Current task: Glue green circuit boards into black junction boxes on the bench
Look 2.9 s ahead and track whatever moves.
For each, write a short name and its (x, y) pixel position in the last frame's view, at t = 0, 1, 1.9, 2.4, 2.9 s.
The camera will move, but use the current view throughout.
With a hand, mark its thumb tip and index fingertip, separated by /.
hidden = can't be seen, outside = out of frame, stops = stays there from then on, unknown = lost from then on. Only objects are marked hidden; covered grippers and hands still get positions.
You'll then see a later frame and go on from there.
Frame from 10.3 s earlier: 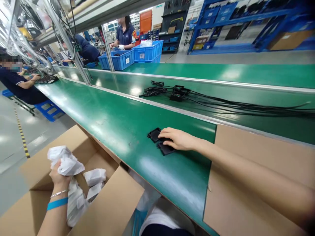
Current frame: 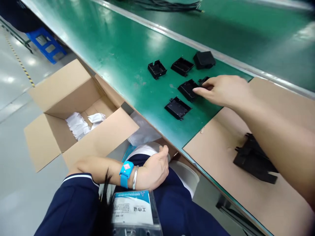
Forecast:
black junction box shell: hidden (268, 70) outside stops
black junction box shell: hidden (287, 101) outside stops
right hand: (197, 89)/(203, 90) (288, 115)/(262, 105) unknown

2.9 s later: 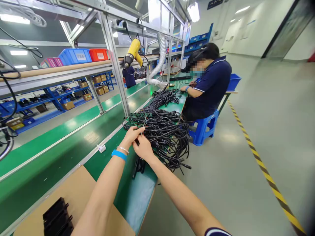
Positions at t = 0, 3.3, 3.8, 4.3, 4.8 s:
green circuit board with black cables: hidden hidden (65, 151) (80, 234) (74, 226)
green circuit board with black cables: hidden hidden (32, 175) outside outside
green circuit board with black cables: hidden hidden (23, 201) outside outside

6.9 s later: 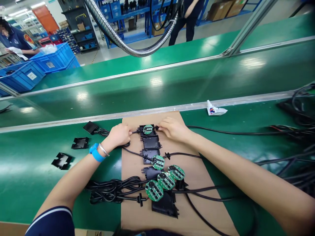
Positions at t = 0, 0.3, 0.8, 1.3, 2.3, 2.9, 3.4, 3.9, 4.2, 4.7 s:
green circuit board with black cables: (158, 162) (158, 162) (156, 144) (154, 139) stops
green circuit board with black cables: (176, 172) (176, 172) (176, 172) (176, 172) hidden (181, 176) (164, 166) (148, 158) (146, 151) (152, 151)
green circuit board with black cables: (166, 181) (166, 181) (166, 181) (166, 181) hidden (168, 191) (164, 184) (161, 178) (159, 174) (159, 174)
green circuit board with black cables: (154, 190) (154, 190) (154, 190) (154, 190) (157, 203) (131, 192) stops
left hand: (130, 132)/(129, 134) (133, 136)/(131, 135) (132, 145)/(130, 147) (133, 136)/(132, 137) (156, 213)/(145, 192) (155, 197)/(144, 192) unknown
right hand: (160, 127)/(159, 130) (160, 130)/(158, 130) (170, 143)/(166, 141) (165, 138)/(165, 139) unknown

